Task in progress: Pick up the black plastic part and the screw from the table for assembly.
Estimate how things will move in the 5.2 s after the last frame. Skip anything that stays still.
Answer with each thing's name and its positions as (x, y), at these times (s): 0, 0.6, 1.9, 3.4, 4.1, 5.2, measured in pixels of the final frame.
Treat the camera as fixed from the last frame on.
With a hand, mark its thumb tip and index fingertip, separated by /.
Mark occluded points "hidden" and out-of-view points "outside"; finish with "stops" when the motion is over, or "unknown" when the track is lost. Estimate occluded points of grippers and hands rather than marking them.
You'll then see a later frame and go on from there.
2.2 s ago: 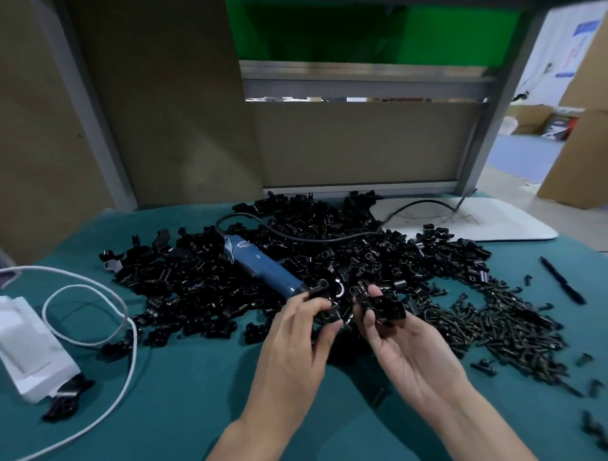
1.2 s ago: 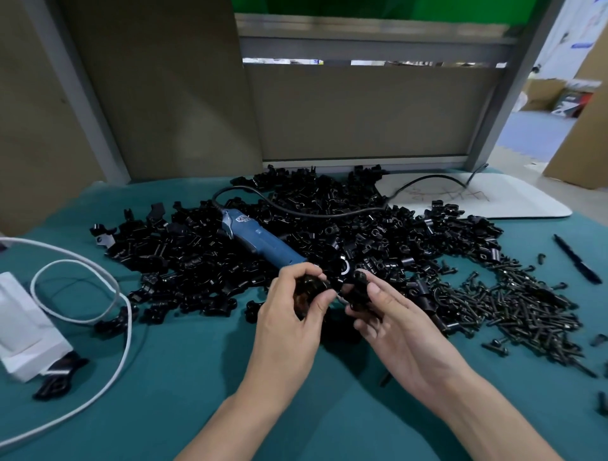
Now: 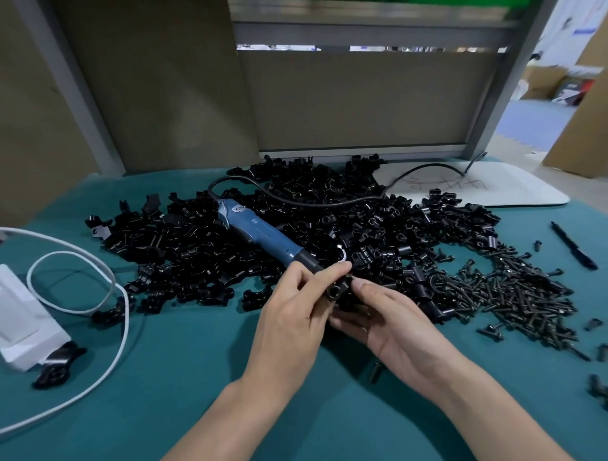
black plastic clamp half: (351, 295) (353, 285) (423, 245) (526, 253) (369, 286) (366, 288)
black plastic clamp half: (336, 290) (336, 278) (412, 246) (515, 245) (358, 285) (356, 288)
dark metal screw: hidden hidden hidden (432, 323) (340, 283) (340, 274)
left hand: (326, 292)/(346, 260) (339, 285)/(341, 255) (355, 267)/(362, 247) (429, 317)/(428, 319) (338, 290)/(348, 282) (333, 276)/(337, 267)
right hand: (353, 282)/(328, 281) (358, 273)/(333, 270) (437, 237)/(406, 233) (542, 238)/(510, 233) (377, 266)/(347, 267) (371, 272)/(349, 268)

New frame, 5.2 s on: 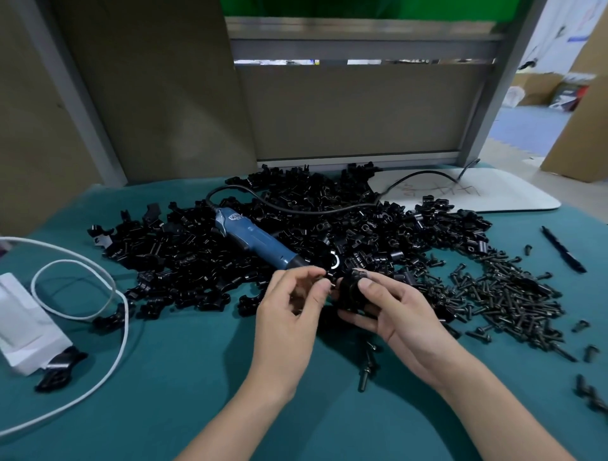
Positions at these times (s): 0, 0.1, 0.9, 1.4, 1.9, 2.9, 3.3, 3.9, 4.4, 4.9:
black plastic clamp half: (355, 292) (350, 295) (352, 298) (352, 297) (352, 296) (354, 299) (356, 301) (359, 295) (380, 283) (366, 287)
black plastic clamp half: (346, 292) (342, 295) (335, 299) (339, 299) (338, 298) (343, 301) (342, 303) (350, 296) (370, 282) (356, 287)
dark metal screw: (330, 278) (323, 285) (334, 284) (337, 284) (336, 283) hidden hidden (343, 281) (369, 262) (360, 266)
dark metal screw: (371, 346) (371, 346) (371, 346) (371, 346) (371, 346) (371, 346) (371, 346) (371, 346) (356, 316) (340, 284)
left hand: (324, 281)/(327, 272) (317, 279)/(320, 270) (323, 279)/(328, 288) (330, 285)/(338, 278) (327, 283)/(335, 285) (334, 283)/(335, 283) (332, 281)/(336, 304) (343, 288)/(342, 282) (356, 356)/(386, 346) (339, 286)/(344, 277)
right hand: (359, 277)/(339, 273) (350, 279)/(335, 272) (338, 294)/(331, 279) (343, 292)/(335, 277) (345, 294)/(334, 275) (346, 296)/(335, 282) (347, 298)/(336, 281) (359, 284)/(347, 272) (385, 269)/(365, 269) (369, 272)/(347, 276)

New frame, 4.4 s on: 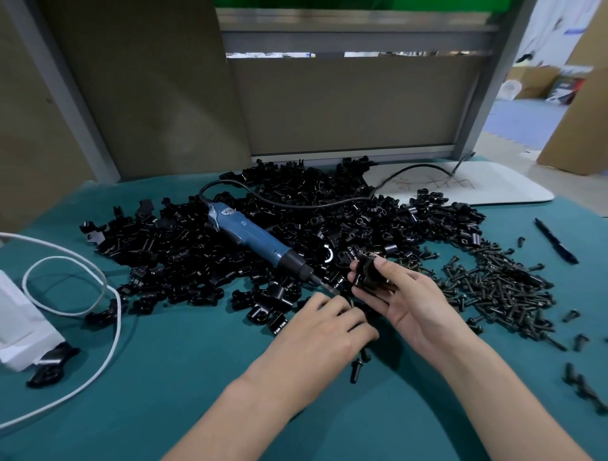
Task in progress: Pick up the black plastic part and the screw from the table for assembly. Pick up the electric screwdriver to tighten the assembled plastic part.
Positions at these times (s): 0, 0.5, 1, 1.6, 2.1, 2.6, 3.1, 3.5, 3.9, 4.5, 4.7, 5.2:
blue electric screwdriver: (263, 243) (263, 243) (263, 243) (263, 243) (263, 243) (263, 243) (263, 243) (263, 243) (263, 243) (265, 246) (275, 226) (254, 204)
black plastic clamp half: (372, 276) (358, 279) (356, 282) (359, 283) (357, 282) (357, 282) (356, 280) (356, 281) (359, 285) (388, 265) (392, 265) (389, 261)
black plastic clamp half: (363, 275) (348, 279) (347, 281) (351, 283) (349, 278) (349, 278) (348, 278) (348, 278) (352, 285) (375, 257) stops
dark metal screw: (347, 307) (331, 276) (338, 284) (340, 287) (338, 287) hidden hidden hidden hidden hidden hidden hidden
left hand: (349, 349)/(378, 338) (331, 279)/(336, 270) (340, 283)/(343, 282) (340, 288)/(347, 283) (343, 287)/(343, 275) (343, 288)/(344, 287) (342, 287)/(342, 292) (344, 286)/(340, 301) (343, 293)/(350, 286) (289, 226)/(224, 214) (290, 219)/(275, 225) (260, 170)/(259, 181)
right hand: (377, 261)/(357, 262) (361, 264)/(339, 269) (358, 268)/(336, 269) (361, 269)/(343, 264) (360, 268)/(344, 263) (360, 269)/(343, 263) (360, 270)/(345, 261) (362, 270)/(345, 262) (359, 269)/(341, 265) (374, 260)/(370, 244) stops

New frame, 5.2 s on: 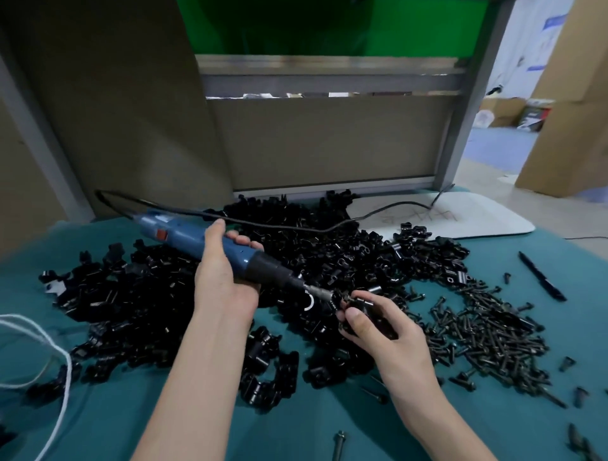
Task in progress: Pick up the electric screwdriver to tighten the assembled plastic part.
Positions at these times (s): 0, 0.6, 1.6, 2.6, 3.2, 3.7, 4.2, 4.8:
blue electric screwdriver: (225, 253) (236, 273) (242, 273) (240, 289) (230, 257) (232, 254) (241, 263) (243, 261)
black plastic clamp half: (371, 315) (366, 320) (367, 321) (366, 328) (361, 327) (361, 325) stops
black plastic clamp half: (356, 307) (353, 312) (355, 315) (353, 323) (350, 328) (352, 325) stops
dark metal screw: (349, 298) (349, 305) (353, 306) (349, 314) hidden hidden hidden hidden
left hand: (233, 216)/(231, 229) (246, 242)/(241, 252) (255, 244)/(252, 254) (250, 258)/(246, 268) (243, 228)/(238, 238) (244, 225)/(236, 234) (252, 233)/(245, 244) (254, 232)/(249, 245)
right hand: (352, 314)/(350, 292) (343, 318)/(343, 296) (346, 322)/(342, 300) (336, 339)/(332, 312) (360, 312)/(344, 303) (364, 309)/(348, 299) stops

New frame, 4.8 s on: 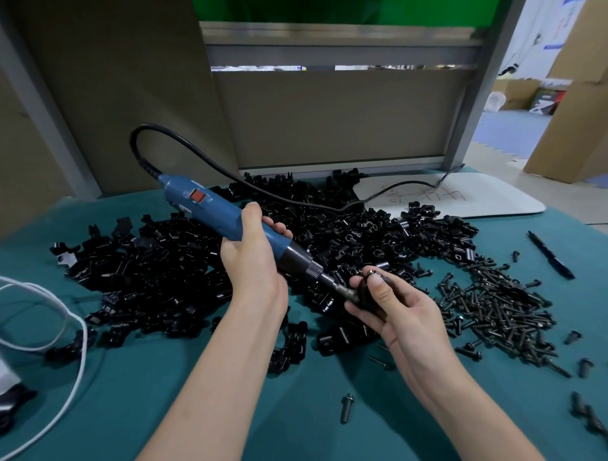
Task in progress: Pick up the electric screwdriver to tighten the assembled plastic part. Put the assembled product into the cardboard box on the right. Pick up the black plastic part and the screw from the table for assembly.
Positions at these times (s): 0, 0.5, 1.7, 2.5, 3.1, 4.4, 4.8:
blue electric screwdriver: (253, 233) (254, 234) (237, 265) stops
black plastic clamp half: (373, 293) (374, 293) (394, 293) outside hidden hidden hidden
black plastic clamp half: (365, 295) (365, 294) (383, 290) outside hidden hidden hidden
left hand: (264, 203)/(259, 217) (266, 208)/(258, 219) (380, 287)/(369, 287) outside (496, 428)/(460, 365) (369, 363)/(370, 323) (378, 332)/(371, 307)
right hand: (377, 279)/(362, 270) (376, 277)/(363, 269) (395, 268)/(373, 266) outside (557, 421)/(547, 361) (420, 290)/(412, 272) (330, 266)/(342, 243)

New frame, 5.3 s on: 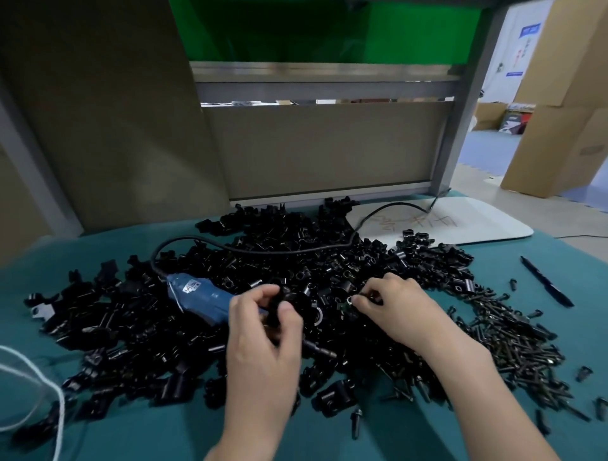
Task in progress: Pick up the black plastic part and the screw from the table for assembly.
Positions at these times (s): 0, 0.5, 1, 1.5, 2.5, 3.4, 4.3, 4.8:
black plastic clamp half: (278, 306) (254, 318) (254, 318) (255, 320) (204, 289) (151, 314) (326, 332) (339, 335)
black plastic clamp half: hidden hidden hidden hidden hidden (318, 278) (376, 336) (360, 332)
left hand: (291, 307)/(286, 293) (268, 311)/(265, 303) (270, 311)/(269, 303) (269, 312)/(268, 307) (195, 288)/(212, 276) (157, 309)/(152, 303) (335, 334)/(330, 306) (352, 346)/(344, 321)
right hand: (350, 295)/(358, 297) (396, 276)/(395, 271) (414, 276)/(413, 278) (404, 282)/(412, 274) (387, 272)/(389, 256) (304, 279)/(306, 262) (383, 327)/(357, 330) (350, 345)/(348, 319)

